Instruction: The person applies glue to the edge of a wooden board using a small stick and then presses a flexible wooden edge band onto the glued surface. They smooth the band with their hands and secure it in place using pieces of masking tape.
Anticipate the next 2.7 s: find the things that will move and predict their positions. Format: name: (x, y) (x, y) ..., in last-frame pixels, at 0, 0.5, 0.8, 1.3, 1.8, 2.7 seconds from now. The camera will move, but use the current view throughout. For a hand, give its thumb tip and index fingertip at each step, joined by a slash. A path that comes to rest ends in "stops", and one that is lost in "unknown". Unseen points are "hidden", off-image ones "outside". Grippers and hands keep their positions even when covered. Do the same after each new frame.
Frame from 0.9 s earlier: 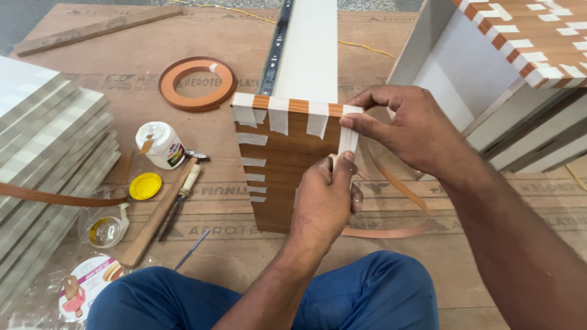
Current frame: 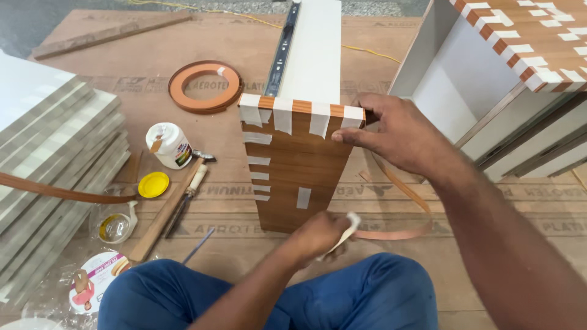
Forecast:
masking tape roll: (341, 235) (255, 256) (260, 260) (265, 256) stops
loose wood-grain edge band strip: (417, 201) (417, 201) (417, 201) (354, 210) (385, 210) (421, 188)
left hand: (348, 225)/(348, 245) (273, 261)/(266, 261) (281, 258)/(274, 254) (363, 60)/(348, 19) (359, 59)/(350, 22) (335, 138)/(308, 102)
right hand: (335, 136)/(346, 119) (345, 126)/(358, 105) (354, 129)/(371, 93) (391, 46)/(351, 41) (349, 139)/(331, 133) (309, 224)/(316, 204)

